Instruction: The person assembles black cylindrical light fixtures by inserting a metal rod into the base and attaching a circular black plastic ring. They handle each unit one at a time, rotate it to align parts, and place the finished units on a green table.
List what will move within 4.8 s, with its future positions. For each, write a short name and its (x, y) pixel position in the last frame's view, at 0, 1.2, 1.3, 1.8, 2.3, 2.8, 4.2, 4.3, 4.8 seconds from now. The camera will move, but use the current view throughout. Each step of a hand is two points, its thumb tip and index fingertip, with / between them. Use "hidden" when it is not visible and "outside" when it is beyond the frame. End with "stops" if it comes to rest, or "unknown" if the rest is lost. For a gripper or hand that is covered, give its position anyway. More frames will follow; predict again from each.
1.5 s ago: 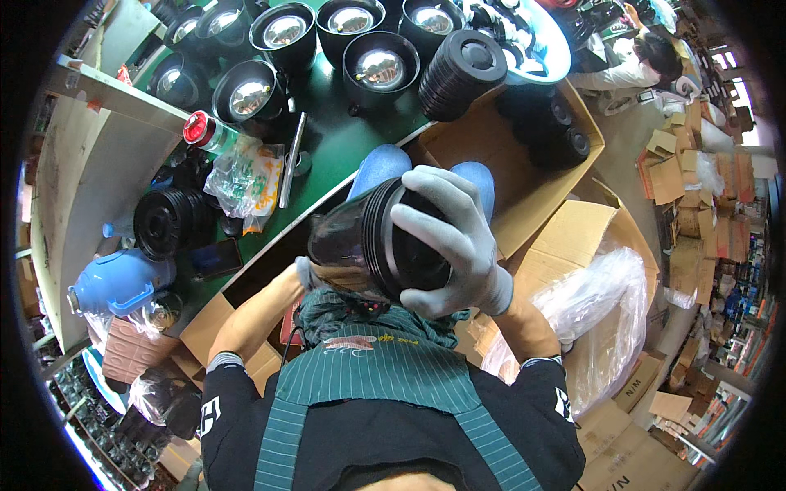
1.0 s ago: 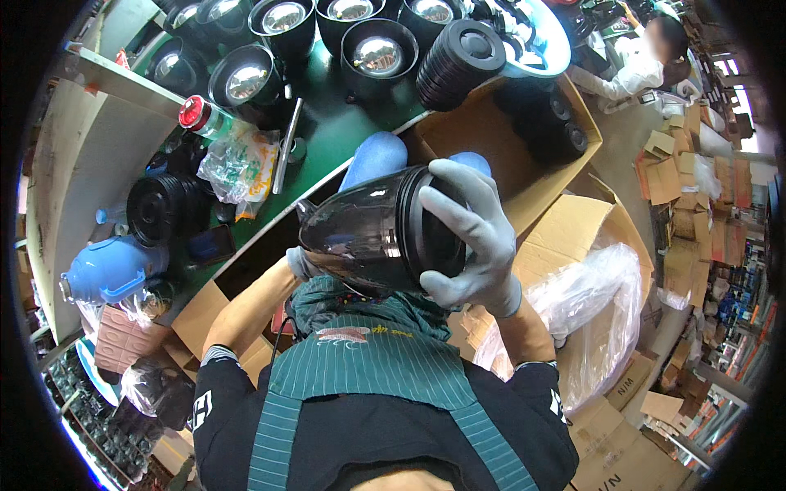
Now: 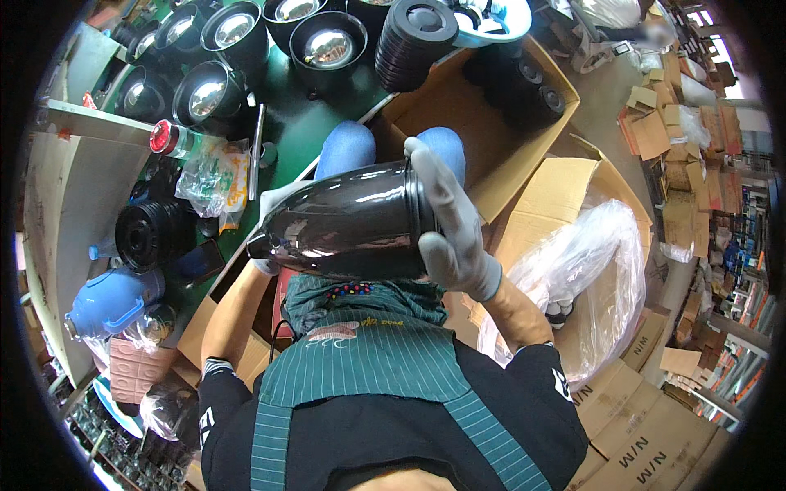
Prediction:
glossy black jug body: (341, 225) (309, 238) (308, 238) (327, 207) (332, 221) (339, 212) (373, 266) stops
round black plastic base cap: (424, 214) (390, 234) (388, 234) (429, 200) (400, 205) (415, 190) (385, 204) (385, 204) (379, 233)
metal T-handle wrench: (259, 152) (259, 152) (259, 152) (259, 152) (259, 152) (259, 152) (312, 131) (379, 179) (374, 204)
left hand: (312, 211)/(319, 192) (296, 211)/(310, 188) (298, 207)/(314, 186) (298, 191)/(303, 165) (295, 208)/(301, 187) (296, 210)/(294, 170) (284, 164)/(285, 138) (343, 193)/(357, 161) (378, 247)/(360, 203)
right hand: (424, 252)/(416, 155) (382, 300)/(363, 194) (377, 308)/(352, 209) (420, 248)/(437, 142) (414, 262)/(410, 142) (419, 175)/(397, 135) (438, 176)/(423, 141) (473, 146)/(428, 125) (373, 145)/(343, 139)

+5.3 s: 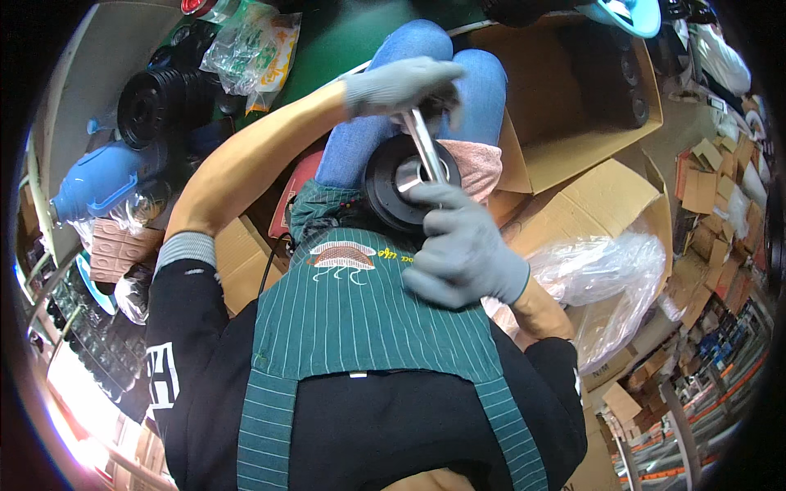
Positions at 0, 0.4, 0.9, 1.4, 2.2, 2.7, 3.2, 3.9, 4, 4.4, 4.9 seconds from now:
glossy black jug body: (395, 214) (395, 214) (397, 200) (458, 70) hidden hidden hidden hidden hidden hidden hidden
round black plastic base cap: (411, 179) (418, 161) (419, 166) (583, 73) hidden hidden hidden hidden hidden hidden hidden
metal T-handle wrench: (425, 153) (446, 165) (318, 14) (334, 21) stops
glossy black jug body: hidden hidden hidden hidden hidden hidden hidden (350, 117) (342, 120) (339, 103) (356, 102)
round black plastic base cap: outside outside outside outside outside outside outside outside outside outside (469, 45)
left hand: (466, 75)/(457, 128) (539, 155)/(520, 168) (316, 49)/(317, 53) (348, 130)/(317, 64) unknown
right hand: (414, 275)/(440, 272) (328, 246)/(334, 227) (405, 225)/(442, 148) (595, 130)/(542, 84) (413, 108)/(380, 107) (407, 104)/(380, 108) unknown

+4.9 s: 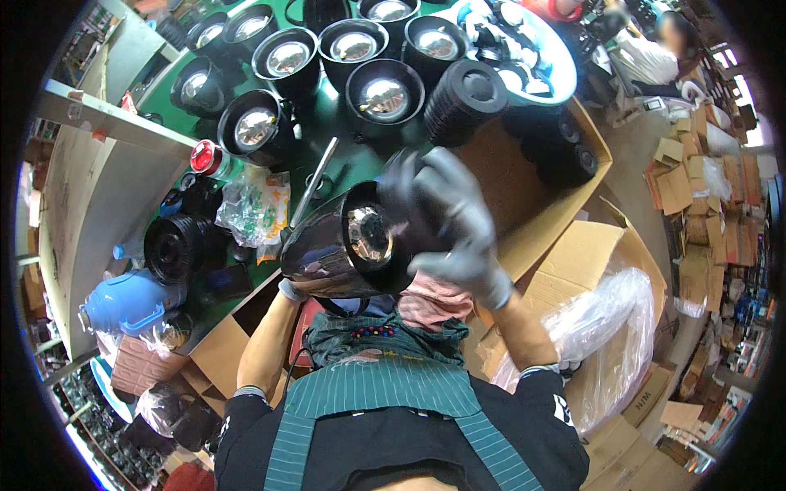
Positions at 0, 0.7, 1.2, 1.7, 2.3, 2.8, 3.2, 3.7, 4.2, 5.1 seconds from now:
metal T-handle wrench: (316, 182) (316, 182) (316, 182) (316, 182) (316, 182) (316, 182) (316, 182) (316, 182) (320, 178) (396, 267)
glossy black jug body: (346, 245) (358, 252) (374, 255) (382, 266) (376, 278) (351, 263) (373, 272) (431, 276) (405, 334) (405, 334)
round black plastic base cap: (415, 203) (437, 250) (446, 243) (449, 259) (449, 266) (429, 259) (460, 265) (470, 226) (418, 268) (407, 287)
left hand: (342, 254)/(350, 228) (324, 253)/(334, 232) (332, 252)/(327, 223) (344, 271)/(350, 237) (330, 275)/(337, 244) (284, 233)/(316, 222) (295, 257)/(327, 228) (369, 304)/(381, 274) (306, 195)/(306, 169) (417, 300)/(379, 253)
right hand: (408, 249)/(424, 169) (428, 310)/(434, 218) (450, 225)/(437, 201) (452, 234)/(420, 226) (439, 241)/(415, 239) (437, 308)/(444, 222) (436, 292)/(455, 232) (466, 256)/(449, 210) (449, 258)/(443, 216) (378, 205)/(356, 204)

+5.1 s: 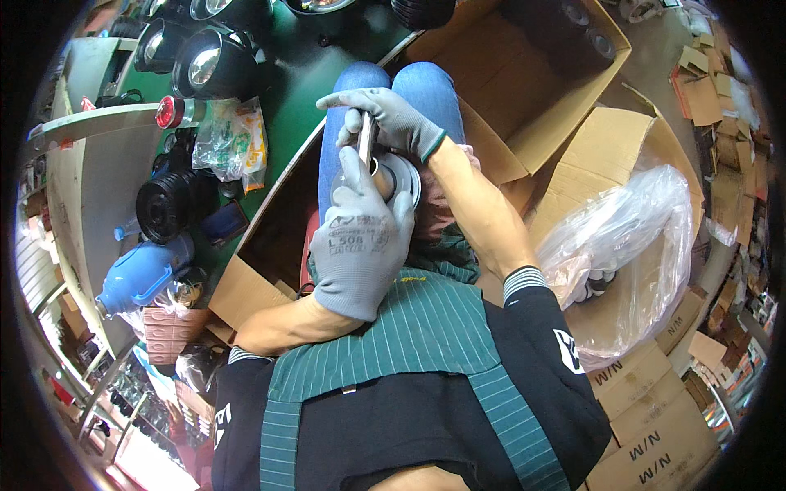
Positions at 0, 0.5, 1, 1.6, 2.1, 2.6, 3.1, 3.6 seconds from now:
metal T-handle wrench: (367, 160) (376, 181) (377, 184) (400, 179) (420, 231) (391, 189) (375, 177) (361, 166)
round black plastic base cap: (388, 183) (379, 202) (377, 206) (390, 201) (399, 205) (409, 209) (413, 200) (387, 201)
left hand: (398, 196)/(340, 146) (336, 182)/(346, 157) (376, 94)/(399, 127) (459, 119)/(468, 113) (461, 90)/(479, 70) (397, 210)/(353, 199) (381, 168)/(365, 176) (383, 201)/(337, 211)
right hand: (345, 98)/(323, 104) (421, 117)/(390, 115) (428, 263)/(443, 258) (377, 292)/(402, 280) (320, 198)/(293, 192) (410, 68)/(330, 75) (405, 54)/(333, 63) (369, 78)/(373, 102)

